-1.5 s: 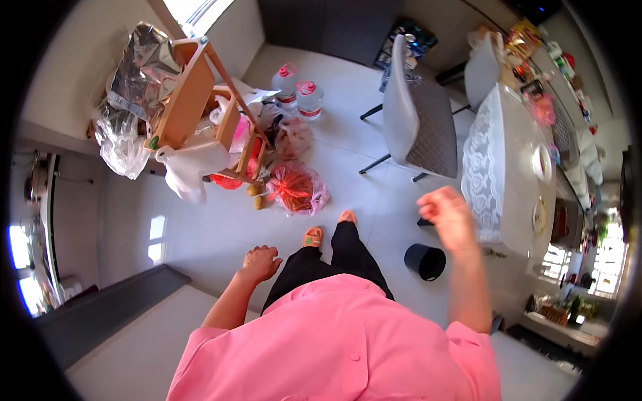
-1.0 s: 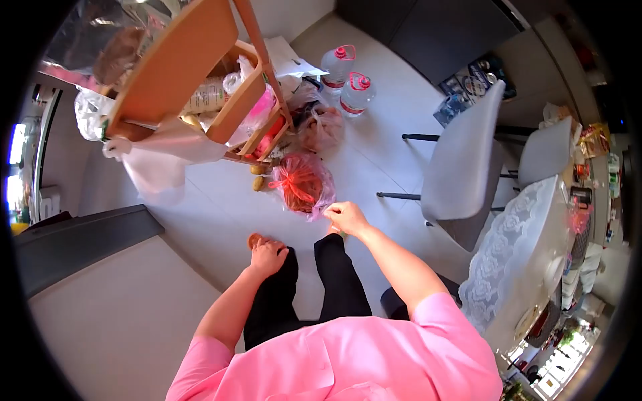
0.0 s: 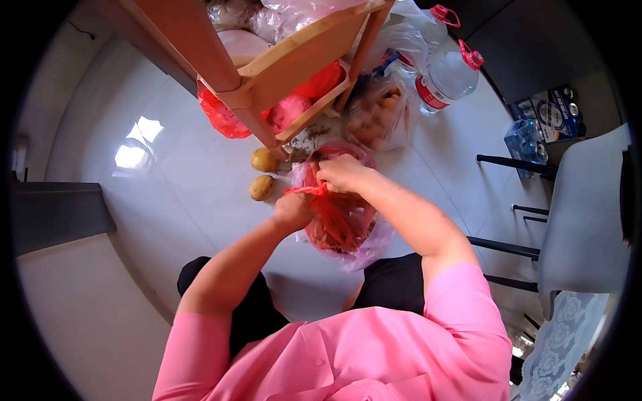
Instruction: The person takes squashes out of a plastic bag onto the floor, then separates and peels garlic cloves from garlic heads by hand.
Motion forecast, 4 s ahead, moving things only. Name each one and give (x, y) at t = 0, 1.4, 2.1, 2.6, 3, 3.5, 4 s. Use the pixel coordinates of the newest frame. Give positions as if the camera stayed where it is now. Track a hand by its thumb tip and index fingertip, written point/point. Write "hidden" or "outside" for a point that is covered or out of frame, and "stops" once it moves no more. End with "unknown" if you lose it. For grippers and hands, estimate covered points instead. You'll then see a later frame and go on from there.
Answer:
red plastic bag: (336, 211) (334, 204) (328, 197) (326, 200) (312, 203) (343, 200) (347, 194)
curved-neck green striped squash: hidden (335, 196) hidden hidden (311, 193) (411, 155) (434, 168)
left hand: (311, 210)/(311, 204) (317, 184)/(312, 180) (305, 188)/(301, 180) (325, 167)/(335, 145) (308, 145)/(316, 151) (335, 182)/(321, 161) (342, 210)/(366, 180)
right hand: (329, 182)/(327, 179) (362, 121)/(360, 110) (340, 171)/(340, 163) (321, 164)/(324, 160) (331, 213)/(323, 183) (470, 176)/(490, 154) (465, 162)/(480, 156)

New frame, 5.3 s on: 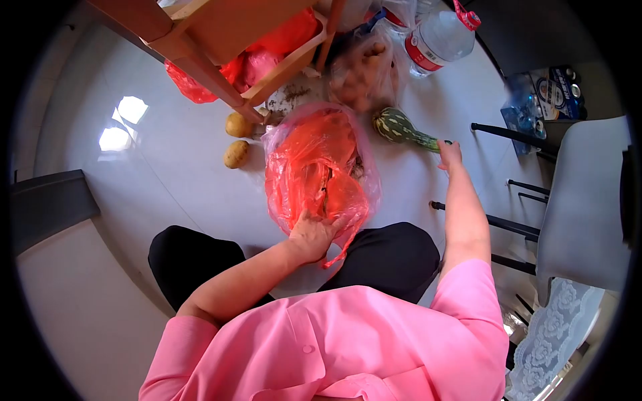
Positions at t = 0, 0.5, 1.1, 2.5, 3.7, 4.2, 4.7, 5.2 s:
red plastic bag: (315, 175) (316, 180) (320, 175) (297, 182) (292, 134) (273, 120) (278, 118) (287, 116)
curved-neck green striped squash: (405, 131) (405, 151) stops
long green striped squash: hidden hidden hidden (362, 203) (430, 110) (410, 116) (397, 121) (399, 118)
left hand: (319, 252)/(347, 214) (339, 259)/(348, 244) (325, 267)/(337, 249) (290, 197)/(294, 186) (277, 198)/(282, 183) (206, 126)/(237, 126) (250, 167)/(245, 134) (222, 163)/(236, 149)
right hand: (440, 142)/(453, 141) (331, 216)/(332, 213) (326, 211)/(315, 206) (399, 229)/(374, 186) (440, 108)/(450, 94) (374, 132)/(384, 114) (348, 142)/(359, 124) (337, 150)/(347, 125)

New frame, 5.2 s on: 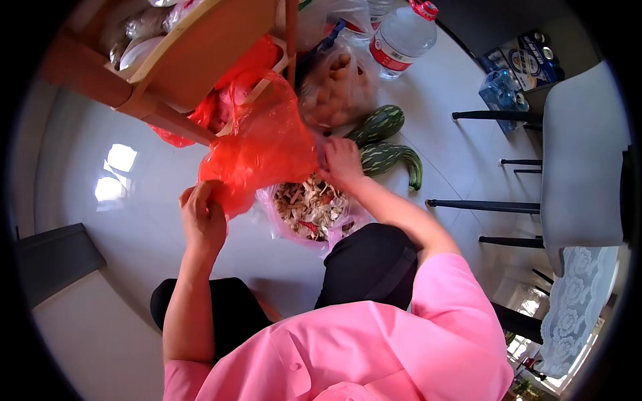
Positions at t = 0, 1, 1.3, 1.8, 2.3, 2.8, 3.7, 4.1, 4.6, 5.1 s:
red plastic bag: (261, 148) (274, 173) (264, 200) (216, 214) (214, 126) (236, 91) (232, 94) (226, 96) stops
left hand: (208, 204)/(218, 189) (256, 197)/(242, 166) (242, 202)/(248, 171) (217, 186)/(219, 174) (206, 184)/(213, 174) (273, 290)/(281, 276) (282, 279)/(287, 265) (274, 209)/(269, 186) (244, 176)/(244, 174) (238, 170)/(241, 166)
right hand: (320, 169)/(325, 143) (294, 156)/(281, 145) (270, 192)/(259, 175) (236, 258)/(183, 189) (223, 109)/(203, 91) (222, 120)/(219, 108) (252, 113)/(235, 101) (285, 158)/(274, 153) (322, 175)/(316, 174) (326, 167)/(323, 166)

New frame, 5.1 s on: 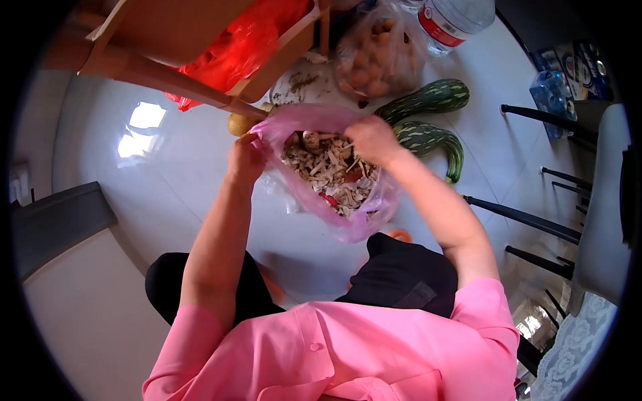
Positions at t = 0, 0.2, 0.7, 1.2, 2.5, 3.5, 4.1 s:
garlic head: hidden (310, 142) (306, 154) (326, 173) (331, 191) (306, 191) (322, 193)
left hand: (255, 134)/(259, 130) (249, 135)/(251, 125) (279, 170)/(278, 150) (314, 183)/(309, 164) (325, 187)/(331, 188) (294, 182)/(301, 181) (314, 187)/(322, 185)
right hand: (357, 141)/(354, 140) (314, 154)/(310, 148) (323, 159)/(330, 157) (357, 173)/(357, 179) (347, 196)/(347, 180) (336, 180)/(343, 166) (328, 181)/(330, 180)

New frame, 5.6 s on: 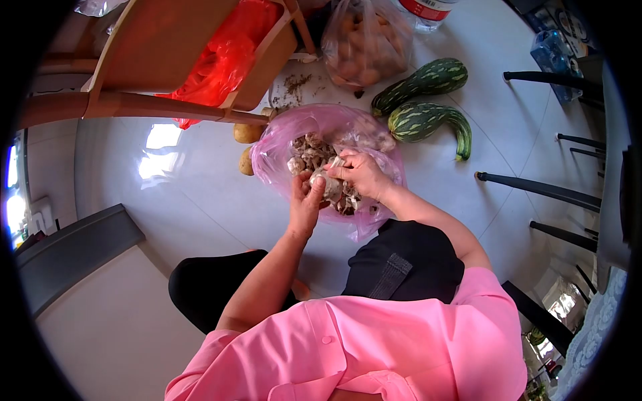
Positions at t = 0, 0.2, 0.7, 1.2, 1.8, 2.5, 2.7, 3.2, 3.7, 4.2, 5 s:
garlic head: (327, 185) (316, 180) (319, 183) (314, 185) (321, 184) (313, 180) (313, 180) (318, 182) (318, 175) (316, 178) (318, 182)
left hand: (327, 181)/(314, 174) (326, 182)/(315, 173) (324, 184)/(319, 176) (310, 184)/(312, 179) (318, 181)/(321, 173) (314, 180)/(313, 176) (312, 181)/(312, 175) (311, 179)/(320, 175) (314, 179)/(320, 172) (304, 177)/(315, 171) (313, 176)/(319, 172)
right hand: (329, 172)/(327, 169) (328, 176)/(325, 171) (331, 170)/(332, 168) (342, 156)/(346, 153) (321, 178)/(325, 173) (341, 147)/(347, 149) (331, 157)/(340, 156) (325, 172)/(325, 169) (325, 178)/(327, 169) (327, 175)/(324, 171) (318, 174)/(328, 165)

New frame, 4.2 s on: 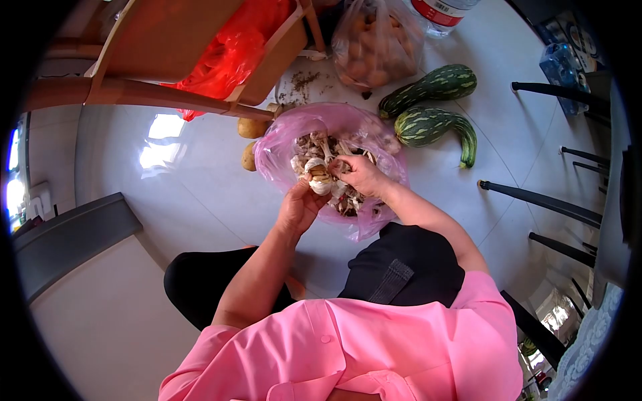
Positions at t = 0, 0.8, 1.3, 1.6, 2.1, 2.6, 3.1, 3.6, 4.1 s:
left hand: (307, 176)/(319, 170) (316, 175)/(322, 172) (327, 179)/(325, 173) (331, 183)/(326, 175) (327, 176)/(321, 167) (316, 170)/(320, 164) (316, 172)/(322, 168) (319, 175)/(327, 173) (321, 169)/(326, 163)
right hand: (331, 175)/(328, 170) (322, 174)/(333, 165) (324, 167)/(329, 167) (327, 164)/(331, 169) (330, 164)/(332, 169) (336, 168)/(339, 167) (325, 168)/(333, 165) (329, 163)/(332, 163) (334, 144)/(330, 152)

